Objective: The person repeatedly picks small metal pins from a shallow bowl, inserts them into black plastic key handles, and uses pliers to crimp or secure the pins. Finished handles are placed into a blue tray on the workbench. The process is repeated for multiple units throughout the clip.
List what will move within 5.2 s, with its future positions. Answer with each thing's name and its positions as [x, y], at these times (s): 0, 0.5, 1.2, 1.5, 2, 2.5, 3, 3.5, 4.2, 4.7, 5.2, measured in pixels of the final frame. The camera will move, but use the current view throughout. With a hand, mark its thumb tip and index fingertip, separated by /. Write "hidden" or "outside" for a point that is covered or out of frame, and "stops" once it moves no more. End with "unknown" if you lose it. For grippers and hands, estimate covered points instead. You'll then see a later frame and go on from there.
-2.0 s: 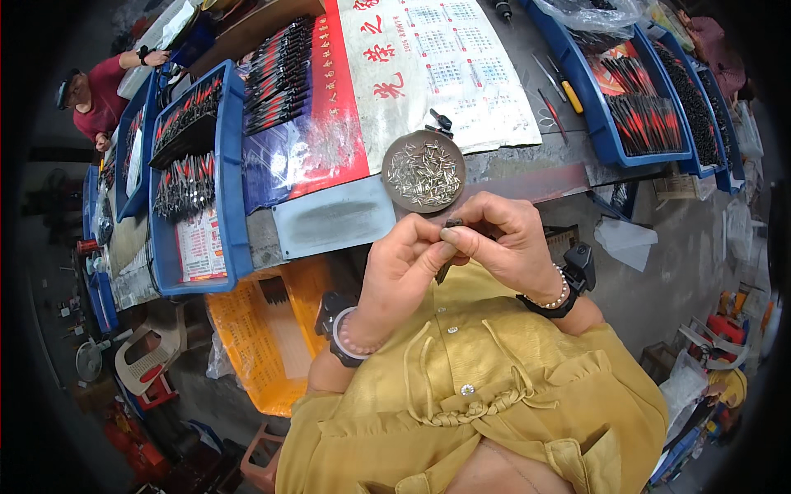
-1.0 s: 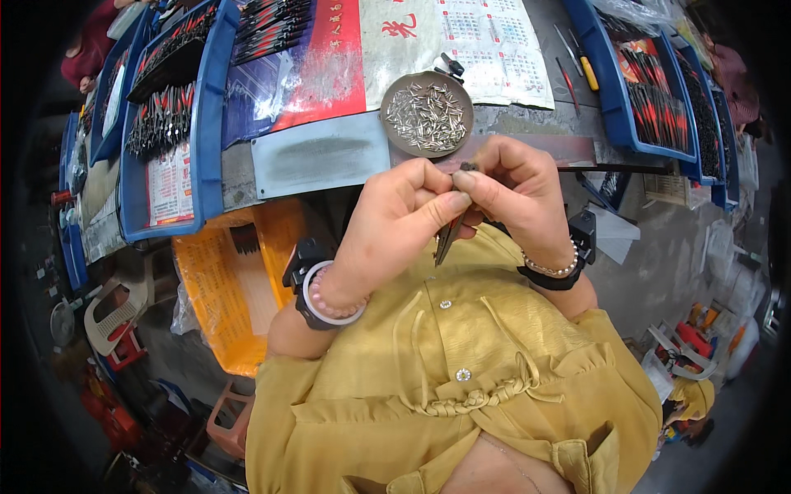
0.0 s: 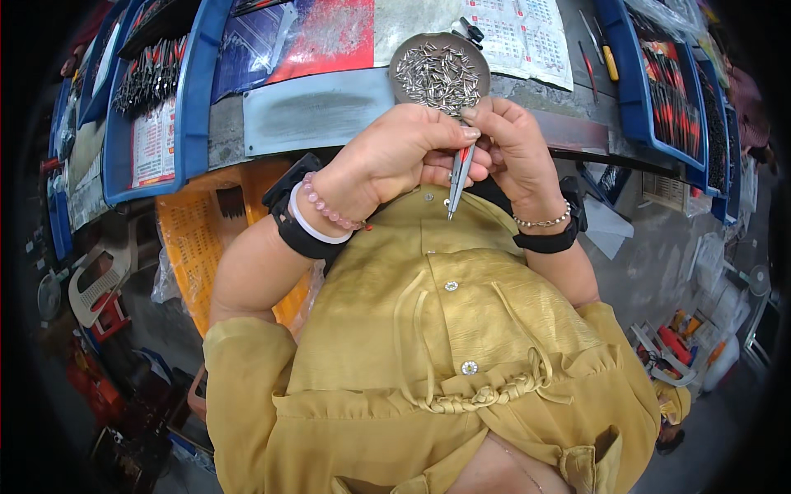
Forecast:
black and red drawing compass: [461, 170] [470, 178] [468, 168] [465, 166] [465, 156] [453, 152] [420, 144] [425, 134] [421, 139] [426, 150] [459, 161]
black plastic compass handle cap: [472, 30] [472, 30] [472, 30] [472, 30] [472, 30] [472, 30] [478, 34] [505, 44] hidden hidden [487, 108]
left hand: [473, 127]/[473, 143] [483, 128]/[479, 146] [476, 118]/[479, 138] [470, 115]/[474, 134] [467, 105]/[474, 124] [442, 89]/[478, 113] [413, 105]/[444, 134] [415, 98]/[447, 124] [415, 107]/[439, 130] [421, 109]/[445, 137] [455, 120]/[479, 148]
right hand: [471, 108]/[479, 123] [487, 107]/[493, 122] [477, 100]/[484, 113] [472, 95]/[480, 109] [468, 85]/[474, 99] [466, 94]/[476, 109] [482, 38]/[486, 34] [506, 52]/[512, 48] [475, 65]/[463, 75] [476, 65]/[461, 82] [495, 73]/[483, 92]

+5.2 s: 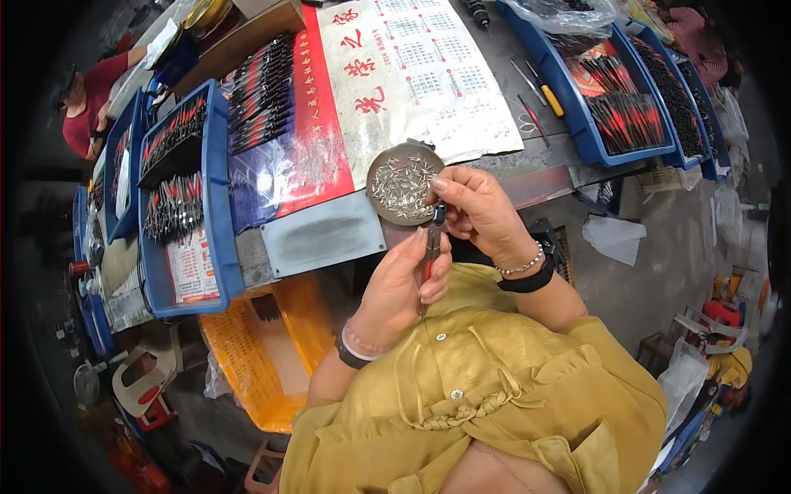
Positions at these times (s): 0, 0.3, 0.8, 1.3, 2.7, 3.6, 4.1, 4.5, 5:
black and red drawing compass: [430, 259] [430, 261] [431, 272] [428, 276] [387, 265] [399, 265] [402, 261] [404, 262] [420, 267]
black plastic compass handle cap: [440, 212] [438, 216] [436, 239] [429, 247] [381, 234] [397, 233] [400, 225] [402, 227] [426, 229]
small silver metal pin: hidden hidden hidden hidden hidden [412, 166] [403, 237] [404, 235] hidden
left hand: [419, 229]/[444, 244] [418, 230]/[445, 244] [416, 234]/[445, 253] [409, 242]/[436, 257] [366, 233]/[389, 236] [382, 233]/[408, 237] [383, 231]/[405, 234] [390, 238]/[407, 233] [413, 245]/[430, 227]
right hand: [439, 180]/[435, 199] [437, 183]/[434, 204] [434, 208]/[429, 227] [421, 223]/[419, 234] [425, 193]/[424, 174] [421, 171]/[418, 168] [413, 242]/[414, 231] [418, 238]/[419, 230] [422, 240]/[416, 232]

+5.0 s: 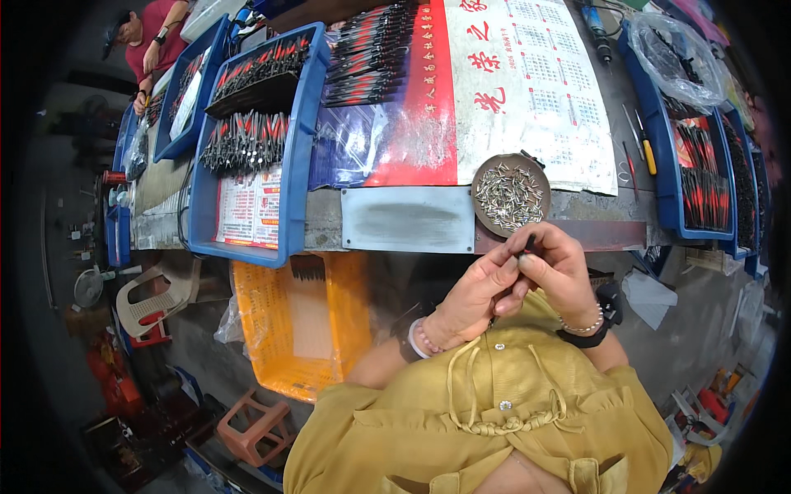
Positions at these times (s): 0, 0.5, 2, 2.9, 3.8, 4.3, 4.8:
black and red drawing compass: [510, 283] [497, 286] [487, 275] [503, 289] [509, 303] [508, 296] [507, 295]
black plastic compass handle cap: [528, 248] [509, 252] [495, 242] [516, 257] [520, 262] stops
small silver metal pin: hidden hidden [510, 247] hidden hidden [523, 261] [523, 262]
left hand: [511, 259]/[527, 245] [495, 253]/[517, 260] [479, 237]/[502, 248] [501, 255]/[519, 257] [513, 274]/[526, 289] [506, 251]/[534, 274] [506, 256]/[528, 273]
right hand: [523, 258]/[518, 247] [529, 222]/[524, 215] [521, 248]/[517, 240] [518, 269]/[512, 255] [525, 258]/[517, 267] [534, 238]/[527, 249] [528, 236]/[521, 249]

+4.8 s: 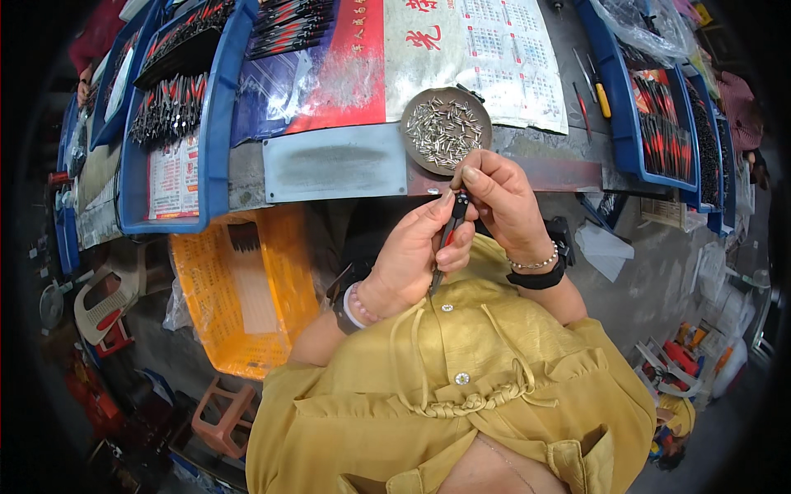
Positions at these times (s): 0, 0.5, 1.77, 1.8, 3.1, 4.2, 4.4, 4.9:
black and red drawing compass: [449, 237] [442, 236] [292, 35] [293, 36] [297, 37] [286, 49] stops
left hand: [443, 193]/[471, 212] [449, 194]/[472, 220] [300, 21]/[300, 12] [300, 22]/[300, 13] [296, 24]/[294, 10] [215, 77]/[206, 84] [205, 84]/[200, 90] [198, 85]/[193, 92]
right hand: [468, 169]/[461, 185] [461, 178]/[462, 191] [519, 165]/[521, 169] [517, 166]/[520, 169] [521, 162]/[522, 166] [519, 161]/[520, 163] [516, 161]/[518, 161] [568, 136]/[568, 136]

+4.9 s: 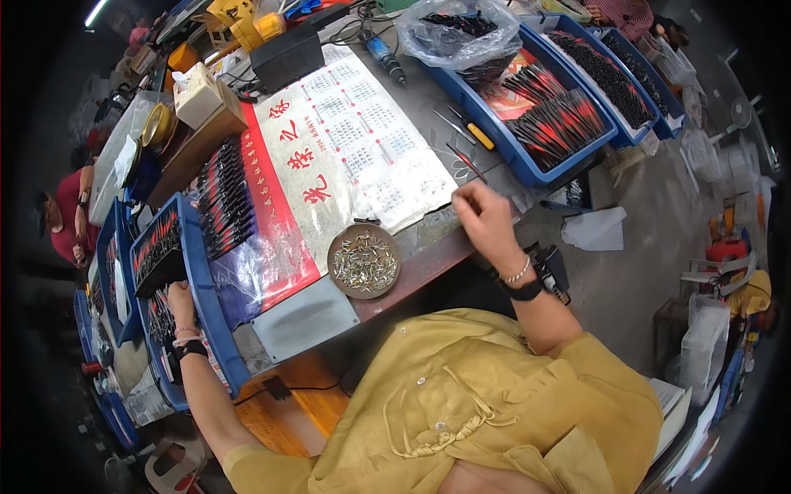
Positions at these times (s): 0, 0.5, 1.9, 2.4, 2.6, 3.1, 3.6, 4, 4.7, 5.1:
red and black compass leg: [466, 161] hidden [387, 320] [392, 337] [397, 344] [405, 333] [408, 333] [407, 335] [404, 329] [386, 326]
red and black compass leg with clamp: hidden hidden [388, 342] [392, 351] [395, 350] [403, 333] [407, 333] [406, 334] [403, 329] [384, 327]
left hand: [186, 282]/[184, 288] [195, 280]/[197, 287] [386, 327]/[387, 318] [394, 328]/[394, 327] [395, 326]/[397, 325] [394, 305]/[401, 310] [393, 308]/[403, 311] [390, 308]/[399, 313] [390, 301]/[400, 301] [369, 299]/[394, 299]
right hand: [458, 199]/[461, 197] [459, 153]/[458, 148] [388, 314]/[388, 310] [390, 317]/[395, 316] [388, 312]/[394, 314] [385, 287]/[397, 291] [387, 289]/[393, 292] [383, 288]/[394, 294] [382, 281]/[394, 287] [380, 294]/[388, 299]

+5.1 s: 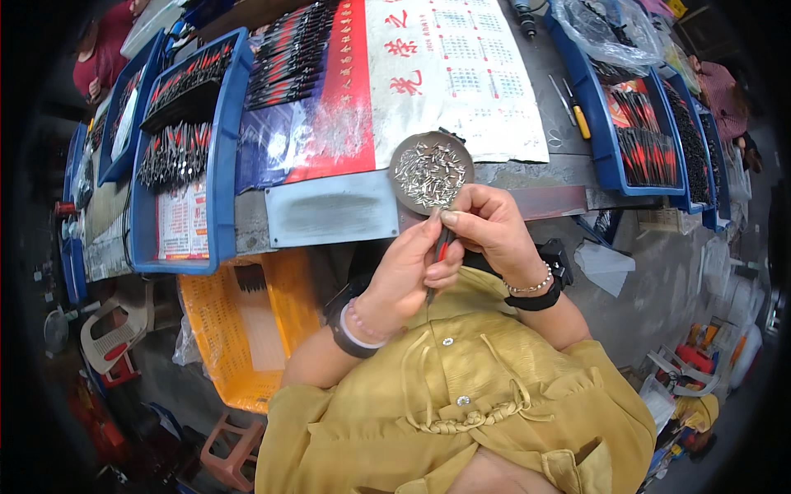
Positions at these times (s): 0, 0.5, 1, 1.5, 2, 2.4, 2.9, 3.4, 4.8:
black plastic compass handle cap: [454, 136] [454, 137] [465, 143] [481, 192] [485, 182] [497, 174] [486, 212] [473, 228] [443, 225]
red and black compass leg: [442, 251] [436, 257] [444, 252] [455, 241] [452, 249] [455, 252] [460, 260] [461, 264] [441, 264]
red and black compass leg with clamp: [436, 251] [430, 256] [438, 251] [449, 240] [446, 248] [450, 251] [455, 260] [455, 264] [437, 264]
left hand: [433, 213]/[460, 226] [426, 232]/[449, 254] [434, 228]/[456, 251] [443, 219]/[467, 238] [440, 223]/[463, 245] [445, 227]/[468, 248] [454, 229]/[476, 251] [455, 233]/[475, 254] [427, 220]/[448, 237]
right hand: [452, 213]/[456, 223] [470, 139]/[451, 130] [478, 148]/[472, 137] [506, 166]/[506, 156] [492, 190]/[496, 178] [498, 180]/[501, 163] [492, 188]/[487, 198] [481, 196]/[473, 212] [452, 194]/[441, 212]

